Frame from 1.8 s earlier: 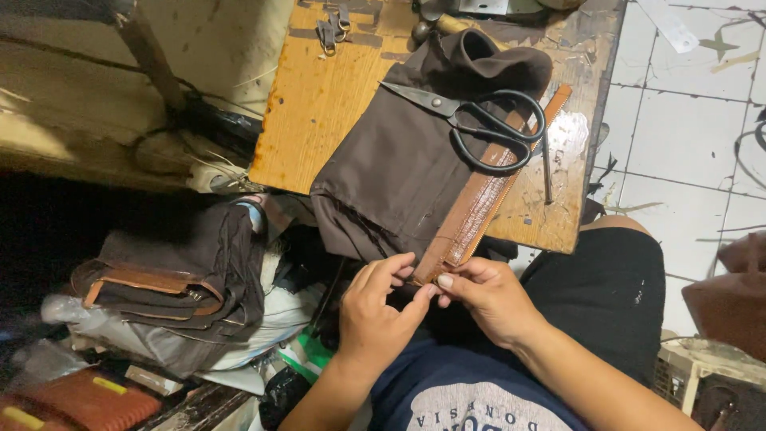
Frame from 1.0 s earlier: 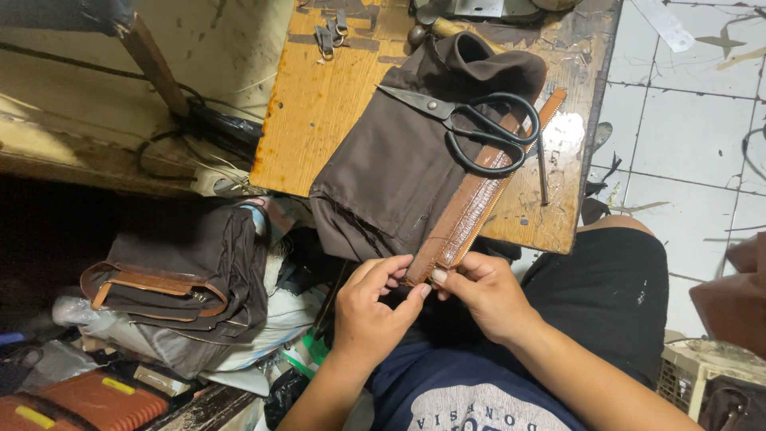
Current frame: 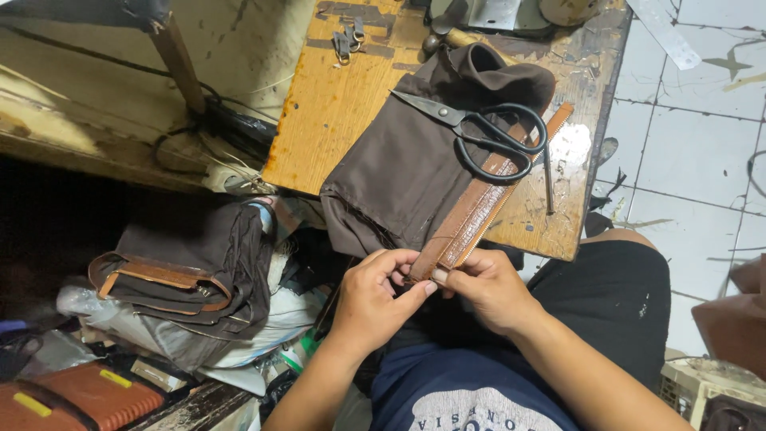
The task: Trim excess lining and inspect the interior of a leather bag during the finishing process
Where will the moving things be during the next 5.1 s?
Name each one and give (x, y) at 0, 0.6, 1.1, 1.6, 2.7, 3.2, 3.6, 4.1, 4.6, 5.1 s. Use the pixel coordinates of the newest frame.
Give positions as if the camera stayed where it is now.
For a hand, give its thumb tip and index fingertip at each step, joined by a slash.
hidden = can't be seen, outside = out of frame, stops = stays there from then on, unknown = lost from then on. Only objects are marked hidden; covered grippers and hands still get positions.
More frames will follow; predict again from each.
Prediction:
left hand: (429, 287)/(422, 261) (406, 265)/(415, 255) (403, 260)/(407, 267) (407, 262)/(408, 269) (421, 277)/(422, 258) (419, 274)/(420, 260) (415, 271)/(417, 265) (409, 269)/(412, 266) (411, 263)/(414, 259) (411, 261)/(412, 257)
right hand: (436, 276)/(427, 269) (426, 271)/(423, 264) (428, 274)/(427, 268) (433, 274)/(429, 261) (427, 270)/(427, 270) (435, 270)/(434, 268) (434, 257)/(435, 266) (434, 256)/(434, 264) (437, 273)/(438, 267) (434, 273)/(434, 259)

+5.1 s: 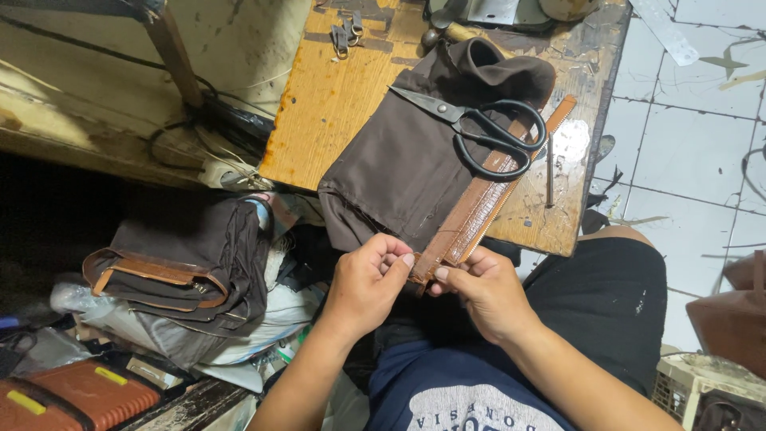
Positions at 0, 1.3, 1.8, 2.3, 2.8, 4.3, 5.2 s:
left hand: (408, 258)/(410, 254) (409, 257)/(412, 253) (419, 266)/(417, 246) (423, 283)/(418, 248) (422, 277)/(424, 255) (414, 263)/(421, 253) (420, 261)/(424, 256)
right hand: (431, 270)/(431, 256) (435, 254)/(435, 262) (436, 254)/(435, 262) (439, 252)/(437, 263) (437, 270)/(440, 263) (436, 271)/(436, 261) (444, 260)/(446, 282)

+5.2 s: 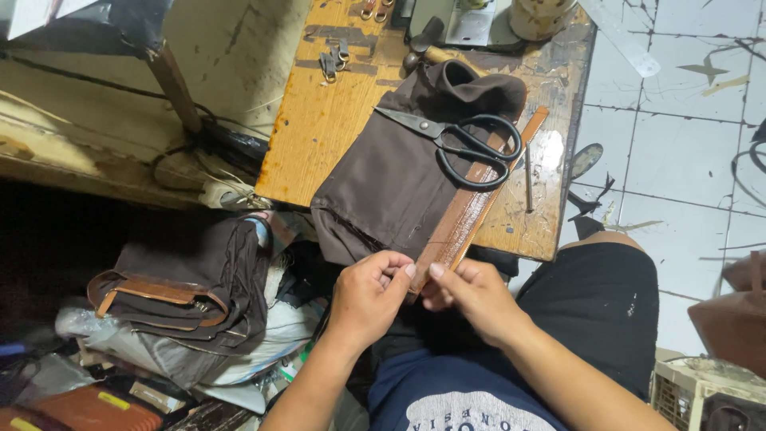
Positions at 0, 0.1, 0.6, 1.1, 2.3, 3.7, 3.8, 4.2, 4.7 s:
dark brown bag with tan leather trim: (413, 176) (412, 179) (404, 183) (407, 180) (412, 177) (397, 209) (393, 219) (409, 260) (447, 315)
black-handled scissors: (450, 139) (450, 139) (448, 137) (503, 98) (531, 72) stops
thin metal rod tool: (529, 180) (529, 180) (529, 180) (529, 180) (530, 164) hidden hidden hidden hidden
left hand: (409, 269)/(412, 265) (409, 270)/(413, 268) (411, 271)/(411, 267) (410, 272)/(409, 266) (411, 274)/(407, 260) (295, 257)/(305, 222) (281, 255)/(294, 222) (268, 272)/(291, 247) (305, 303)/(333, 278)
right hand: (431, 268)/(435, 290) (431, 294)/(447, 312) (460, 165)/(484, 154) (533, 131)/(544, 107) (544, 170)/(541, 174) (461, 140)/(445, 133) (456, 134)/(441, 129) (436, 150)/(441, 123) (461, 220)/(486, 199)

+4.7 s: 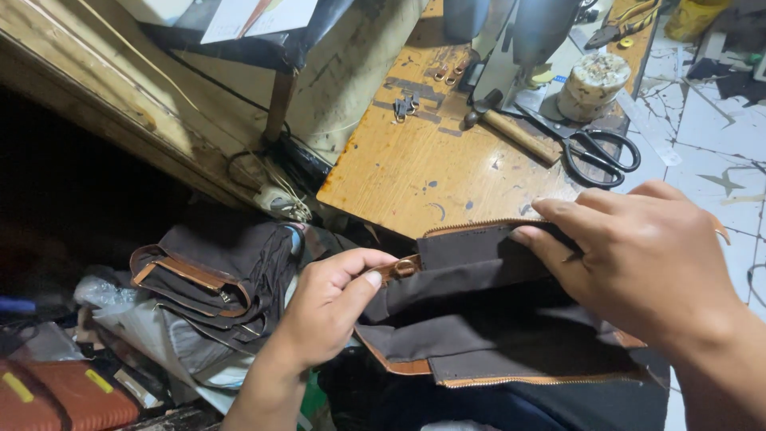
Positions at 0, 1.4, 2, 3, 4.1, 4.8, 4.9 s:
dark brown bag with tan leather trim: (497, 305) (491, 315) (492, 313) (482, 317) (485, 316) stops
left hand: (376, 275)/(399, 263) (406, 270)/(408, 289) (408, 272)/(411, 287) (412, 289)/(416, 297) (412, 284)/(417, 295) (419, 304)/(418, 291) (417, 301)/(417, 293)
right hand: (521, 229)/(542, 217) (512, 251)/(526, 238) (513, 252)/(525, 234) (511, 257)/(524, 235) (514, 259)/(526, 236) (520, 254)/(534, 232) (519, 254)/(534, 234)

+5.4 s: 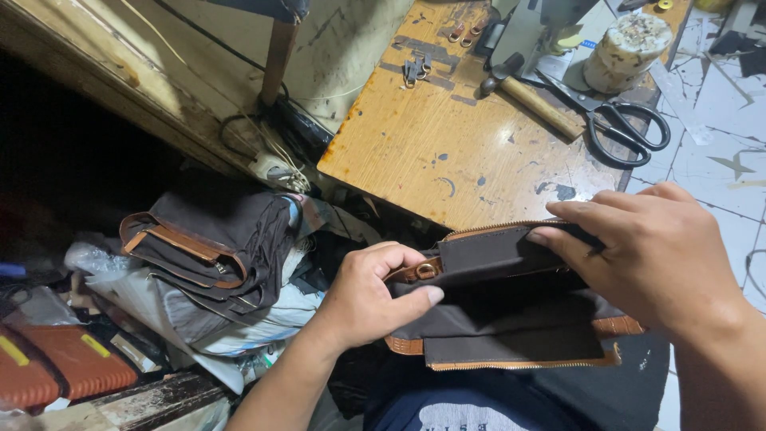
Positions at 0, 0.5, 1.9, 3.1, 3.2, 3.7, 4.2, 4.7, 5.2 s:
dark brown bag with tan leather trim: (506, 297) (506, 298) (458, 293) (491, 302) (492, 302) (494, 298) (495, 298) (501, 296) (504, 299)
left hand: (434, 291)/(427, 277) (430, 286)/(425, 281) (380, 320)/(395, 260) (420, 327)/(424, 339) (420, 330)/(422, 337) (424, 328)/(424, 331) (448, 344)/(442, 319) (445, 343)/(447, 320) (446, 349)/(450, 324)
right hand: (539, 237)/(558, 214) (543, 242)/(561, 220) (462, 386)/(468, 328) (474, 356)/(479, 350) (475, 355)/(480, 350) (475, 354)/(479, 345) (474, 354)/(480, 350) (474, 352)/(483, 353) (472, 347)/(467, 337)

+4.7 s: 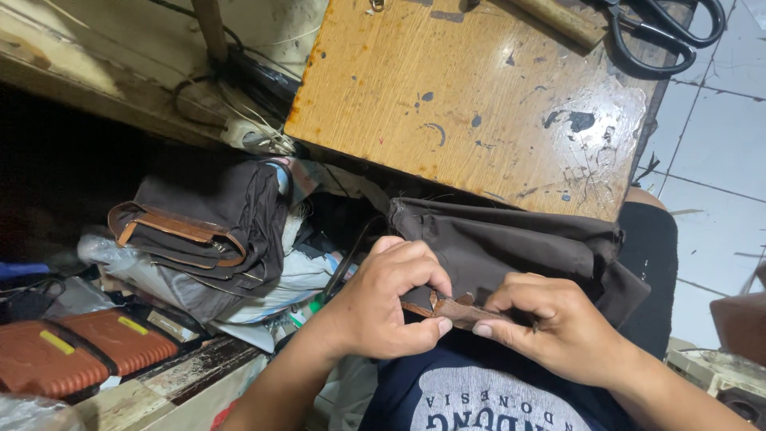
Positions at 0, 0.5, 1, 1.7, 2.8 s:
dark brown bag with tan leather trim: (505, 263) (510, 265) (511, 266) (508, 274) (544, 298)
left hand: (443, 324)/(443, 299) (446, 329)/(448, 301) (454, 326)/(447, 316) (425, 292)/(414, 287) (433, 332)/(440, 265)
right hand: (478, 328)/(489, 326) (475, 325)/(469, 312) (469, 335)/(470, 330) (619, 333)/(623, 316) (611, 308)/(607, 292)

